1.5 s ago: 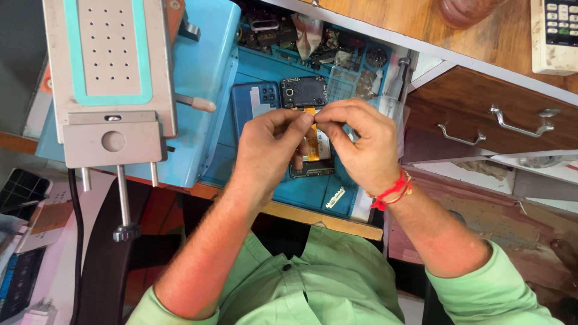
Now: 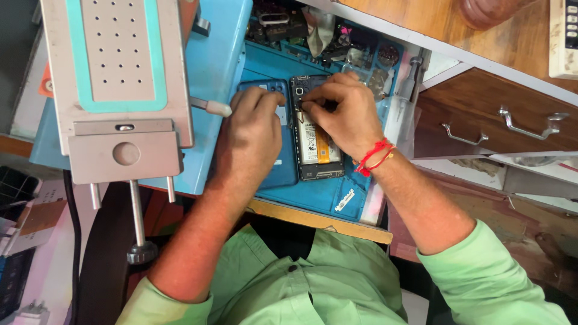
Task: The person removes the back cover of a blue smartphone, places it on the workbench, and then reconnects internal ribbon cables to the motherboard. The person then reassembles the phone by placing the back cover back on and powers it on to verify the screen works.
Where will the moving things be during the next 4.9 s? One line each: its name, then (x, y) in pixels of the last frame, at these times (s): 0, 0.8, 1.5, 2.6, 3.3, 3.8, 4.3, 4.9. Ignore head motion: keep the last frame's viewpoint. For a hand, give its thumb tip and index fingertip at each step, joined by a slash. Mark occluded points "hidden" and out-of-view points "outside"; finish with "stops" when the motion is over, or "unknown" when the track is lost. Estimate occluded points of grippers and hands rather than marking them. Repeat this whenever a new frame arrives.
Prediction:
left hand: (272, 113)/(280, 101) (287, 113)/(289, 105) (285, 119)/(287, 102) (286, 124)/(289, 112) (287, 120)/(300, 106) (288, 98)/(297, 91) (292, 104)/(299, 99) (286, 97)/(293, 90)
right hand: (308, 106)/(308, 101) (306, 107)/(304, 102) (318, 117)/(302, 106) (312, 126)/(304, 107) (359, 115)/(349, 106) (341, 122)/(337, 109) (336, 131)/(326, 111) (330, 131)/(324, 110)

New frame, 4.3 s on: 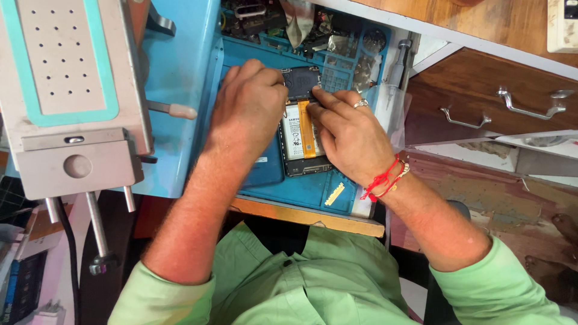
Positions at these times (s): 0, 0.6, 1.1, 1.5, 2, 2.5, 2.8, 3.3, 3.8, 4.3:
left hand: (275, 100)/(282, 95) (268, 93)/(275, 85) (270, 112)/(277, 103) (260, 108)/(282, 92) (268, 115)/(279, 92) (266, 116)/(274, 89) (266, 102)/(275, 87) (277, 106)/(277, 105) (273, 93)/(276, 91) (271, 94)/(279, 85)

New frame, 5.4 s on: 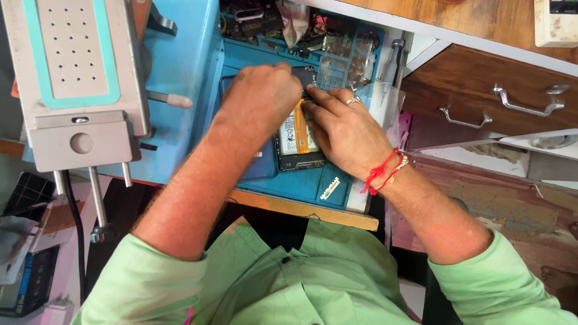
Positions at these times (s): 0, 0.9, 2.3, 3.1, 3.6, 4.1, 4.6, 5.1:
tiny black phone component: hidden hidden (306, 99) (275, 89) hidden hidden hidden hidden
left hand: (279, 93)/(282, 88) (278, 98)/(276, 83) (300, 103)/(304, 95) (272, 96)/(272, 87) (266, 99)/(266, 100) (264, 95)/(270, 92) (260, 112)/(270, 94) (263, 116)/(268, 111)
right hand: (312, 125)/(305, 102) (313, 125)/(305, 102) (312, 104)/(315, 92) (305, 119)/(301, 111) (302, 119)/(298, 108) (296, 117)/(281, 92) (295, 113)/(283, 92) (296, 120)/(294, 109)

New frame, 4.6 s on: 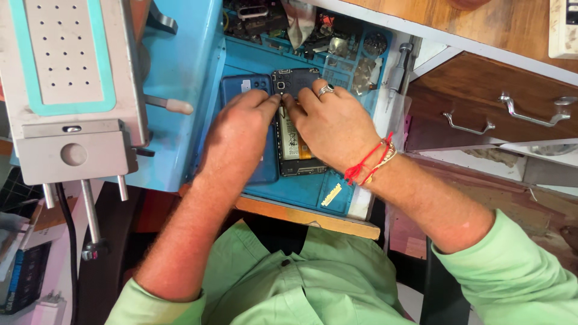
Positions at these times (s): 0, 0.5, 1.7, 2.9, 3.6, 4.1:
black smartphone body: (299, 123) (299, 123) (299, 123) (286, 124) (286, 130) (285, 131)
blue phone back cover: (250, 130) (250, 130) (260, 120) (292, 120) (291, 126) (295, 125)
left hand: (264, 116)/(275, 97) (267, 119)/(273, 115) (247, 135)/(233, 131) (265, 108)/(245, 63) (267, 123)/(247, 64) (291, 123)/(258, 76)
right hand: (301, 118)/(290, 95) (301, 125)/(300, 113) (339, 151)/(337, 138) (289, 151)/(286, 97) (294, 158)/(282, 105) (291, 150)/(296, 123)

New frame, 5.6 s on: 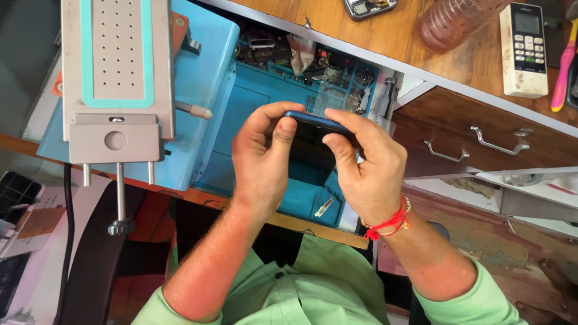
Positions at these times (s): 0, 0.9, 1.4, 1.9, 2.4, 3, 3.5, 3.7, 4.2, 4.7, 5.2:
black smartphone body: (318, 131) (285, 136) (291, 141) (290, 150) (301, 157) (300, 157) (317, 148) (318, 146) (304, 149) (298, 157) (299, 164)
blue phone back cover: (319, 123) (291, 127) (292, 130) (292, 146) (305, 149) (303, 150) (325, 134) (328, 136) (311, 137) (301, 143) (301, 155)
left hand: (295, 117)/(298, 109) (250, 113)/(255, 105) (283, 128)/(272, 97) (284, 147)/(287, 138) (286, 158)/(299, 139) (324, 155)/(327, 139) (309, 126)/(306, 114) (334, 143)/(325, 116) (294, 119)/(289, 111) (298, 144)/(298, 124) (280, 144)/(280, 134)
right hand: (324, 132)/(331, 114) (301, 140)/(310, 126) (306, 148)/(313, 138) (305, 162)/(310, 143) (337, 161)/(337, 147) (345, 159)/(347, 140) (353, 159)/(349, 139) (349, 155)/(349, 139) (324, 158)/(333, 135) (304, 155)/(310, 143) (309, 179)/(319, 155)

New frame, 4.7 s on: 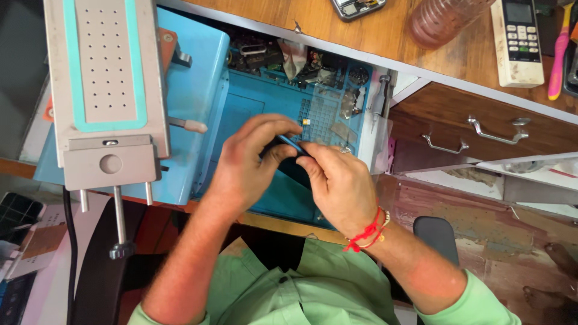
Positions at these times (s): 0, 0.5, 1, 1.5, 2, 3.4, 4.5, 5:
black smartphone body: (294, 162) (295, 168) (310, 175) (306, 150) (297, 149) (280, 157) stops
blue phone back cover: (295, 148) (296, 160) (315, 163) (310, 154) (306, 145) hidden hidden hidden
left hand: (293, 150)/(291, 129) (275, 150)/(274, 140) (286, 172)/(275, 132) (280, 123)/(283, 109) (266, 121)/(274, 110) (260, 136)/(251, 119) (257, 132)/(245, 112) (253, 132)/(266, 128)
right hand: (299, 160)/(304, 147) (306, 184)/(315, 159) (344, 185)/(348, 168) (320, 171)/(330, 144) (301, 187)/(315, 147) (340, 140)/(335, 129) (309, 132)/(313, 120) (316, 133)/(317, 123)

